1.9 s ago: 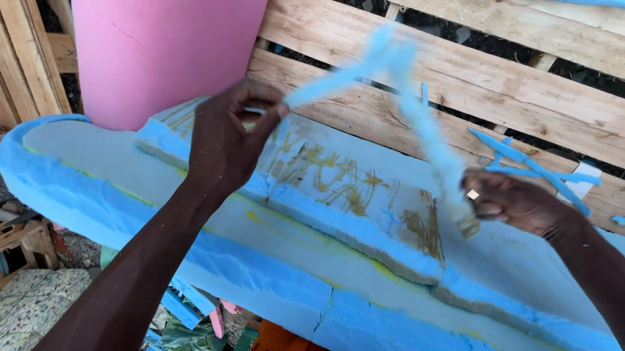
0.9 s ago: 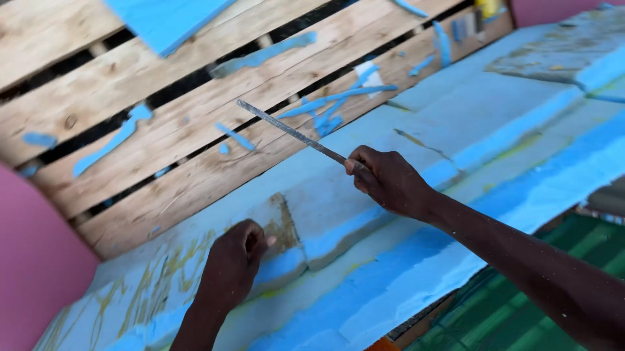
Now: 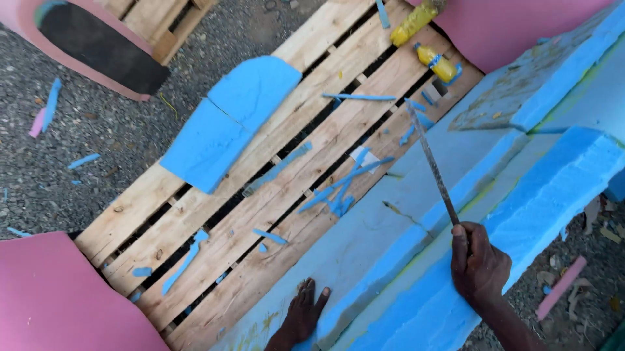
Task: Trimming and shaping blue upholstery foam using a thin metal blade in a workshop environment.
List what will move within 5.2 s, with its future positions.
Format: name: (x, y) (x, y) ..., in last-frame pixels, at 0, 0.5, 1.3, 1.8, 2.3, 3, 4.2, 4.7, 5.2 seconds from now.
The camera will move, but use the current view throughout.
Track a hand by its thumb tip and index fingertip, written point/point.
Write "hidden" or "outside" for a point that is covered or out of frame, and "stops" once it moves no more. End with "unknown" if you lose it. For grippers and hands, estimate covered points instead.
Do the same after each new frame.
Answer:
thin metal blade: (433, 164) (420, 169) (410, 173) (396, 169) (384, 165) outside outside outside outside
left hand: (319, 285)/(304, 277) (316, 275)/(297, 271) (340, 288)/(312, 277) (384, 300)/(358, 286) (395, 301)/(361, 290) outside outside outside outside
right hand: (456, 231)/(456, 230) (444, 227)/(443, 225) (438, 228)/(433, 227) unknown

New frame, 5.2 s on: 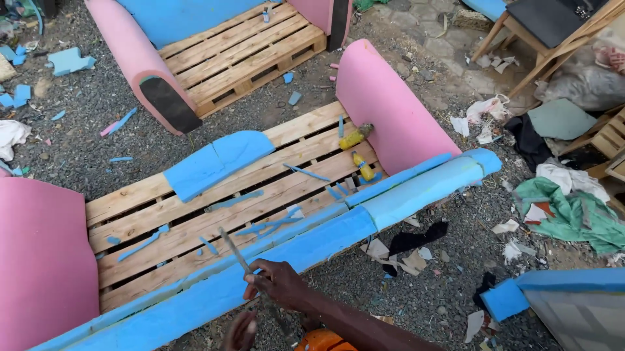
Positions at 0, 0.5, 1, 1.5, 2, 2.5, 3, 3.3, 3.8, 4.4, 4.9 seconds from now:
thin metal blade: (237, 255) (238, 312) (203, 327) (240, 263) (217, 291) (156, 309) (56, 335) outside outside outside outside
left hand: (254, 321)/(247, 309) outside outside outside outside outside outside outside outside outside outside
right hand: (246, 278)/(244, 278) (266, 248)/(272, 232) outside (257, 296)/(258, 296) (240, 311)/(242, 311) (183, 324)/(188, 326) (92, 337)/(102, 341) outside outside outside outside

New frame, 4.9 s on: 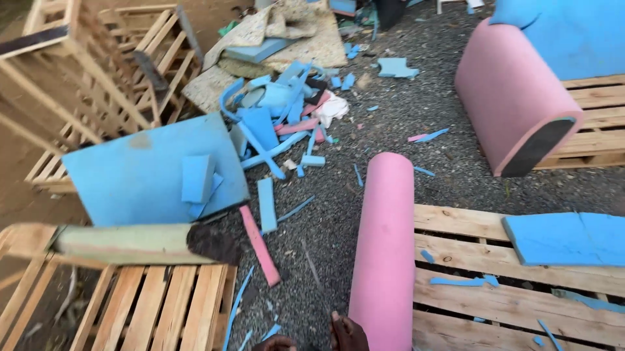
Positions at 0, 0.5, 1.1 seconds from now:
thin metal blade: (314, 273) (270, 231) (309, 145)
left hand: (295, 338)/(292, 339) (277, 241)/(278, 246) (301, 145)/(303, 150)
right hand: (331, 311)/(330, 334) (284, 258)/(284, 273) (361, 173)/(358, 176)

